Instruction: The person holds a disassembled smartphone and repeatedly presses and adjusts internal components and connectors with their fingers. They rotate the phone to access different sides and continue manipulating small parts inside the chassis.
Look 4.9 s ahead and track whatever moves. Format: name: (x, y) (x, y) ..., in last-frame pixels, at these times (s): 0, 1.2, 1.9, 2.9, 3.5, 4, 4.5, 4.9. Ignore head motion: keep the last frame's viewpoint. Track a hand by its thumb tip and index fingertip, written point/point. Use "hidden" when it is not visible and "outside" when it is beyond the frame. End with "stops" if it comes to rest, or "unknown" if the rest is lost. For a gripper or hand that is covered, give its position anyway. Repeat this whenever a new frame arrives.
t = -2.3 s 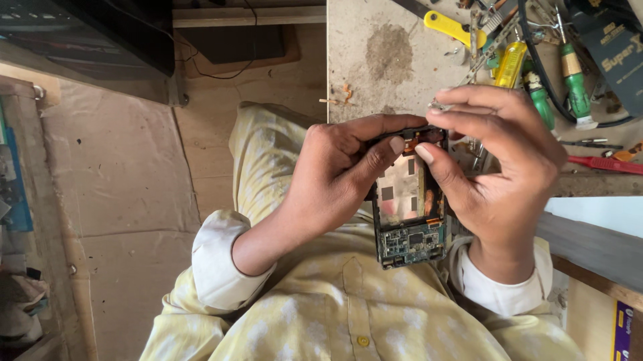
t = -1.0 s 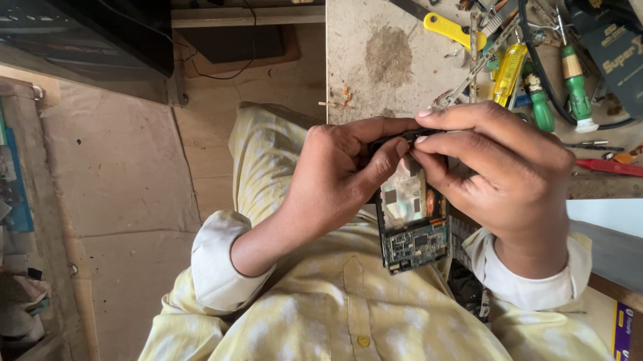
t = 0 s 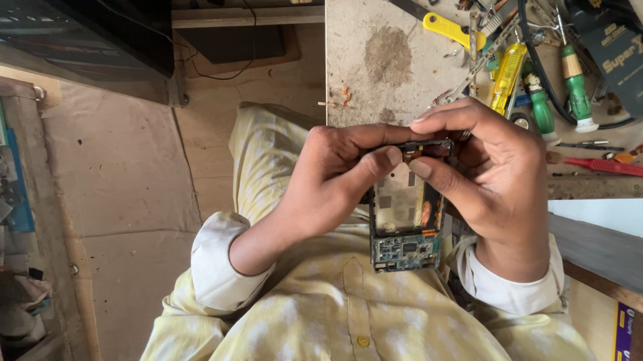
disassembled smartphone chassis: (408, 206) (405, 206) (406, 204) (405, 194) (409, 198) (412, 196) (409, 190) (415, 184)
left hand: (397, 155)/(420, 138) (404, 159)/(420, 132) (409, 158)/(422, 130) (401, 148)/(411, 120) (401, 156)/(415, 128) (404, 147)/(418, 120) (392, 144)/(408, 106) (389, 139)/(400, 103)
right hand: (414, 160)/(423, 133) (446, 144)/(443, 136) (445, 139)/(447, 139) (437, 150)/(443, 131) (443, 136)/(446, 124) (441, 166)/(449, 122) (491, 171)/(525, 138) (484, 205)/(498, 181)

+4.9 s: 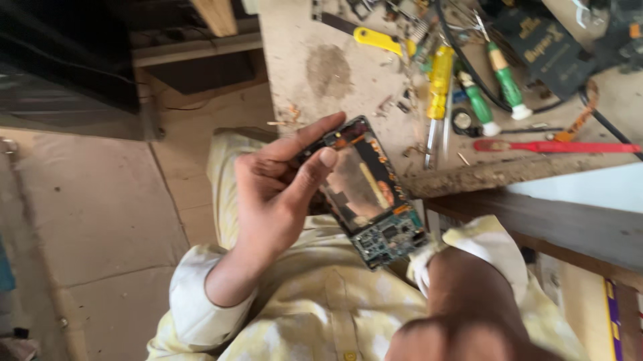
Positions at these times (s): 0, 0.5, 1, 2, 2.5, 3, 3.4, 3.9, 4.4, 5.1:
disassembled smartphone chassis: (364, 193) (362, 183) (354, 150) (343, 167) (329, 143) (348, 152) (333, 151) (320, 138) (317, 139) (334, 161)
black flex cable with orange connectors: (615, 48) (615, 48) (615, 48) (615, 48) (611, 42) (602, 160) (449, 107) (436, 125) (431, 116) (353, 257)
black Super X screen protector: (537, 42) (537, 42) (537, 42) (496, 30) (486, 71) stops
left hand: (331, 155)/(337, 119) (322, 148)/(320, 112) (293, 137)/(286, 93) (315, 97)/(401, 132) (280, 83)/(380, 88) (296, 97)/(396, 99) (279, 101)/(375, 89) (287, 99)/(363, 85) (294, 105)/(356, 116) (288, 116)/(350, 123)
right hand: (422, 204)/(432, 179) (399, 219)/(404, 200) (426, 195)/(421, 159) (511, 63)/(525, 37) (640, 30)/outside (623, 109)/outside (466, 63)/(492, 47) (458, 81)/(469, 78) (473, 84)/(475, 79) (319, 243)/(303, 209)

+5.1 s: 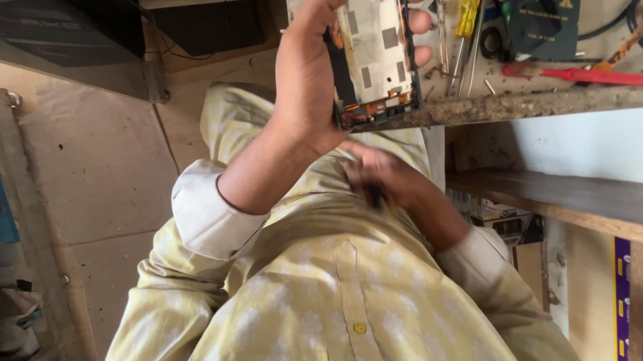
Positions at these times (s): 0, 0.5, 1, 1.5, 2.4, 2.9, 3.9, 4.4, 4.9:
disassembled smartphone chassis: (370, 45) (374, 40) (370, 15) (374, 25) (396, 13) (409, 24) (425, 37) (446, 58) (445, 68)
black flex cable with orange connectors: (374, 193) (354, 169) (464, 157) (435, 48) (403, 55) (415, 59) (424, 69) hidden hidden
left hand: outside outside outside outside (386, 19)/(405, 15) (401, 24)/(414, 13) (410, 68)/(423, 46) (431, 90)/(448, 42) (424, 111)/(450, 47)
right hand: (340, 170)/(322, 142) (319, 141)/(313, 126) (463, 114)/(474, 100) outside (407, 7)/outside outside (434, 31)/outside (459, 67)/outside (461, 72)/outside

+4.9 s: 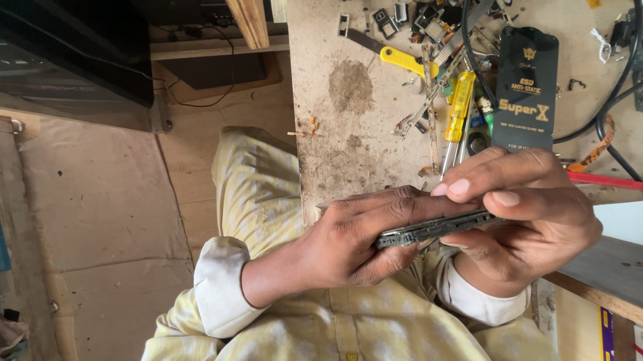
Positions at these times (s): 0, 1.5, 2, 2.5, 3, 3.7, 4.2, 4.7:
disassembled smartphone chassis: (434, 231) (439, 257) (440, 258) (435, 246) (427, 235) (365, 152) stops
left hand: (416, 248)/(439, 206) (412, 260)/(441, 225) (414, 270)/(448, 222) (410, 274)/(441, 213) (414, 242)/(433, 207) (354, 145)/(389, 127) (371, 157)/(391, 126) (383, 157)/(395, 123)
right hand: (447, 239)/(498, 190) (453, 273)/(493, 216) (452, 276)/(488, 221) (445, 260)/(492, 206) (437, 245)/(490, 186) (414, 176)/(432, 166) (408, 156)/(422, 157) (447, 169)/(458, 142)

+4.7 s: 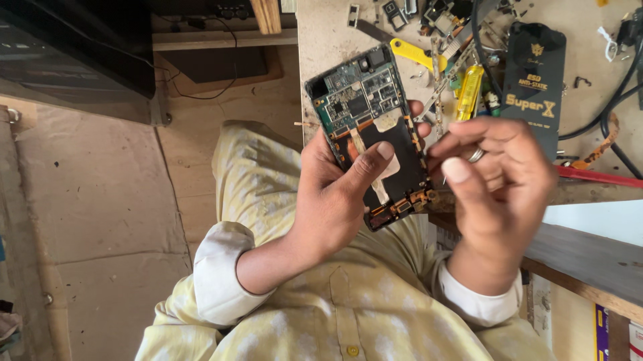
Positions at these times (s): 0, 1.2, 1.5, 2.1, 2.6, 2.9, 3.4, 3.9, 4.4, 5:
disassembled smartphone chassis: (370, 137) (362, 170) (388, 235) (389, 242) (382, 235) (382, 234) (384, 229) (383, 222) (383, 228) (384, 236)
black flex cable with orange connectors: (396, 168) (392, 172) (415, 214) (405, 210) (397, 205) (392, 204) (390, 202) (391, 193) (392, 198) (385, 196)
left hand: (387, 146)/(399, 113) (331, 194)/(347, 138) (284, 156)/(393, 196) (389, 220)/(428, 229) (389, 218)/(419, 218) (387, 218)/(416, 217) (385, 215)/(414, 216) (376, 206)/(416, 209) (378, 221)/(408, 203) (392, 205)/(408, 210)
right hand: (451, 160)/(463, 133) (465, 175)/(465, 154) (470, 183)/(454, 176) (442, 179)/(419, 159) (424, 187)/(426, 171) (416, 186)/(415, 168) (413, 184)/(411, 164) (442, 182)/(443, 167) (417, 186)/(433, 175) (406, 192)/(423, 189)

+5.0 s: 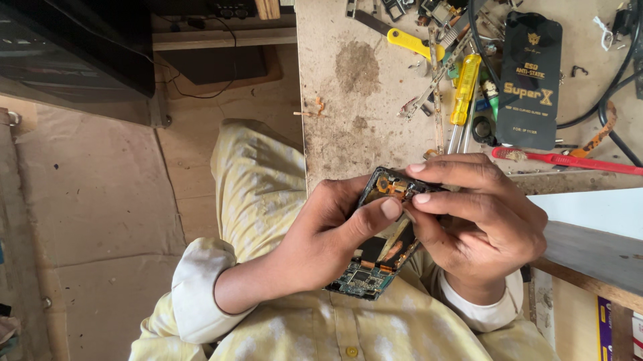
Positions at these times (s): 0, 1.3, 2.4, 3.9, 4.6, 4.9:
disassembled smartphone chassis: (386, 236) (416, 233) (421, 231) (414, 229) (413, 221) (413, 220)
left hand: (394, 204)/(410, 210) (393, 237)/(414, 215) (404, 247)/(421, 210) (402, 251)/(418, 209) (404, 239)/(416, 202) (402, 236)/(415, 204)
right hand: (409, 192)/(426, 188) (423, 224)/(442, 226) (422, 233)/(456, 230) (419, 221)/(439, 227) (406, 227)/(435, 220) (412, 221)/(438, 214)

